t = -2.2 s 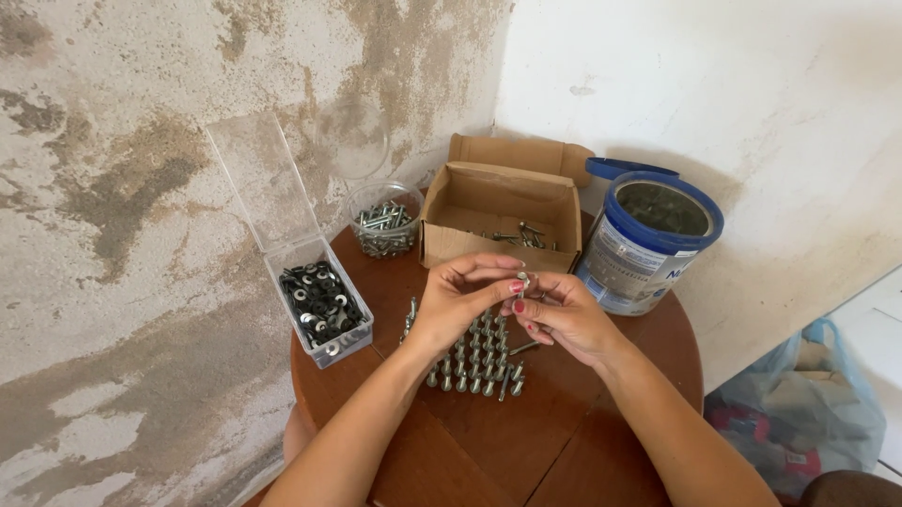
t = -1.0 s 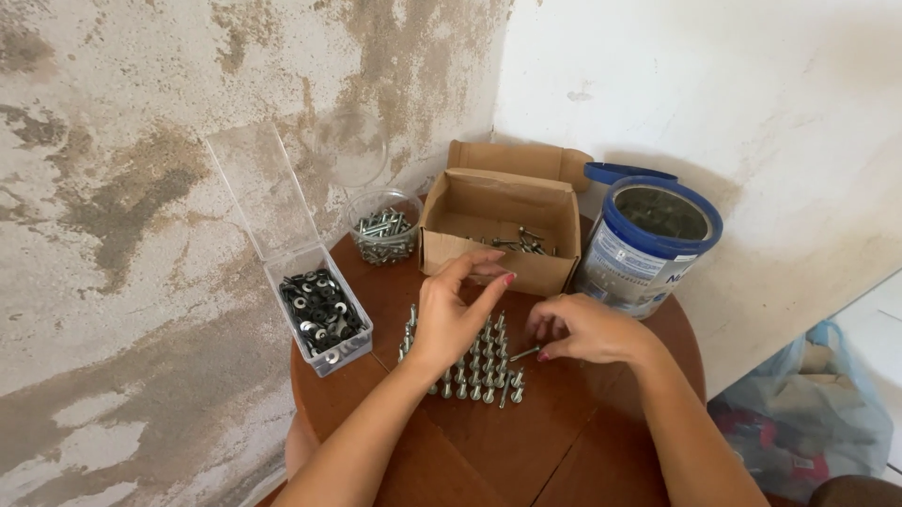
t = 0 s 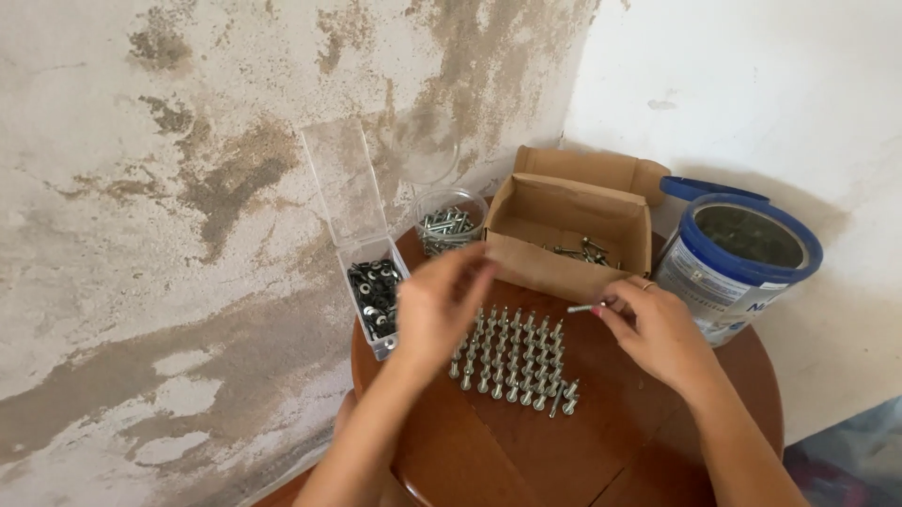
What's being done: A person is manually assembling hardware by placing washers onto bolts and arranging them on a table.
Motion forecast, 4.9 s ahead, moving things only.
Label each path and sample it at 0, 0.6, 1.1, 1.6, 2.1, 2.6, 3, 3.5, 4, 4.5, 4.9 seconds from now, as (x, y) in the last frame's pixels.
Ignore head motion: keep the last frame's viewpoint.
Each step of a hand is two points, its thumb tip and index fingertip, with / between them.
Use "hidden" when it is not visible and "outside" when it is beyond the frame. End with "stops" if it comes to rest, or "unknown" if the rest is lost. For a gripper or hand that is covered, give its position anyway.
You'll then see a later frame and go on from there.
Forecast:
silver hex-head bolt: (586, 307) (581, 295) (580, 296) (582, 288) (623, 271) (592, 284) (585, 290) (581, 291) (580, 298) (581, 293) (581, 300)
metal washer with black rubber backing: hidden hidden hidden hidden (572, 274) (564, 282) (564, 288) (563, 290) (564, 295) (564, 293) (567, 299)
left hand: (489, 266)/(491, 247) (394, 293)/(392, 285) (392, 295)/(396, 285) (490, 285)/(480, 263) (582, 289)/(575, 264) (571, 298)/(565, 274) (575, 301)/(570, 279) (573, 302)/(570, 282) (575, 305)/(575, 284) (572, 303)/(569, 283) (576, 309)/(578, 288)
right hand: (598, 314)/(601, 303) (600, 302)/(595, 289) (596, 305)/(590, 291) (600, 296)/(596, 282) (642, 276)/(641, 260) (610, 288)/(608, 270) (597, 295)/(596, 274) (598, 295)/(594, 286) (601, 288)/(587, 309) (593, 301)/(590, 288) (599, 287)/(591, 324)

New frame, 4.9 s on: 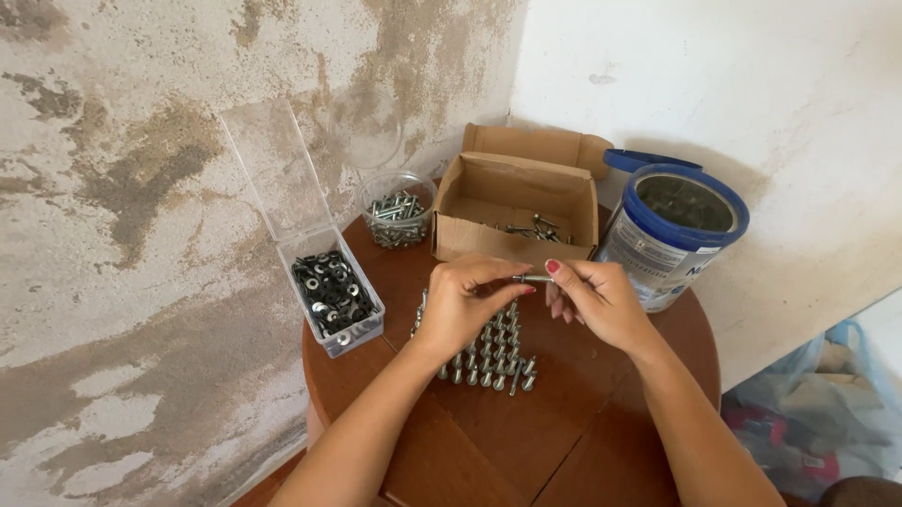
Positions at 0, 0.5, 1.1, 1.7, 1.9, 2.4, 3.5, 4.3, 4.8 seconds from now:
right hand: (551, 263)/(546, 300) (542, 283)/(541, 252) (549, 262)/(542, 295) (544, 279)/(540, 268) (547, 278)/(540, 276) (550, 266)/(540, 294) (549, 261)/(546, 299) (548, 279)/(543, 274) (549, 265)/(539, 289)

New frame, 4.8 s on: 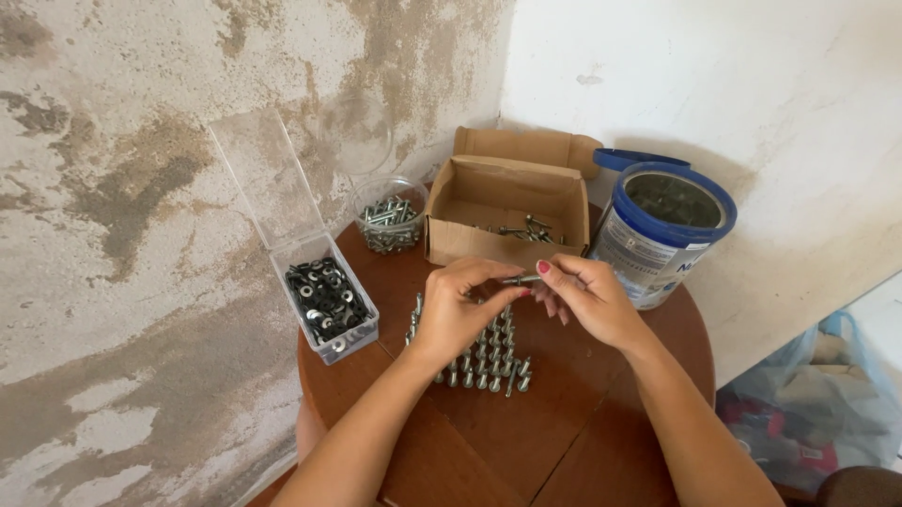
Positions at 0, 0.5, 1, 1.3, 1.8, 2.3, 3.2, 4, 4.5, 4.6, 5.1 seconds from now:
right hand: (541, 266)/(531, 290) (537, 284)/(537, 270) (539, 270)/(533, 295) (536, 277)/(526, 282) (537, 282)/(532, 283) (536, 266)/(536, 306) (537, 275)/(528, 284) (536, 279)/(534, 262) (539, 272)/(533, 279) (541, 269)/(534, 285) (537, 282)/(536, 263)

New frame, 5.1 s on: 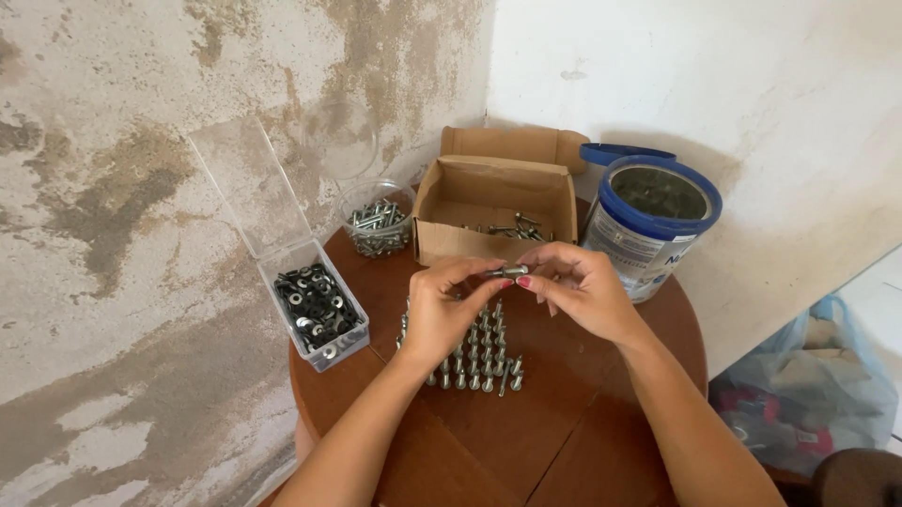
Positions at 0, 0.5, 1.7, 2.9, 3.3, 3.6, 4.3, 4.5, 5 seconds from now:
metal washer with black rubber backing: (502, 272) (514, 276) (502, 279) (501, 282) (509, 284) stops
right hand: (525, 280)/(524, 262) (534, 268)/(527, 281) (521, 286)/(521, 271) (520, 278)/(517, 268) (528, 272)/(520, 292) (520, 291)/(519, 275) (520, 274)/(513, 306) (519, 283)/(512, 282) (518, 281)/(511, 289)

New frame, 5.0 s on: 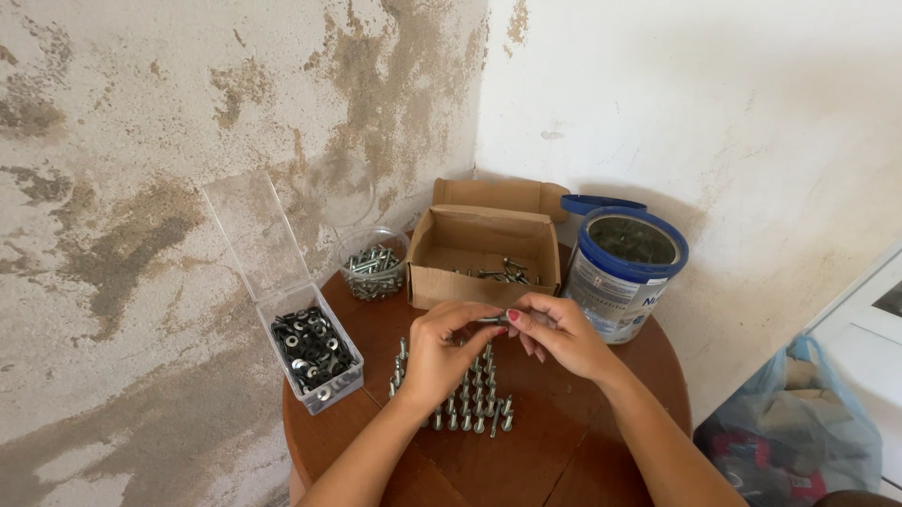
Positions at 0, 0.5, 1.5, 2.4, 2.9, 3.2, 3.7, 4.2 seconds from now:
left hand: (501, 328)/(501, 310) (502, 329)/(504, 310) (506, 331)/(505, 314) (505, 333)/(505, 316) (498, 321)/(490, 299) (499, 315)/(493, 286) (500, 321)/(492, 290) (499, 319)/(496, 297)
right hand: (511, 314)/(504, 323) (512, 305)/(506, 336) (513, 309)/(508, 340) (512, 310)/(514, 348) (513, 321)/(505, 323) (504, 322)/(487, 315) (499, 326)/(491, 325) (501, 323)/(485, 321)

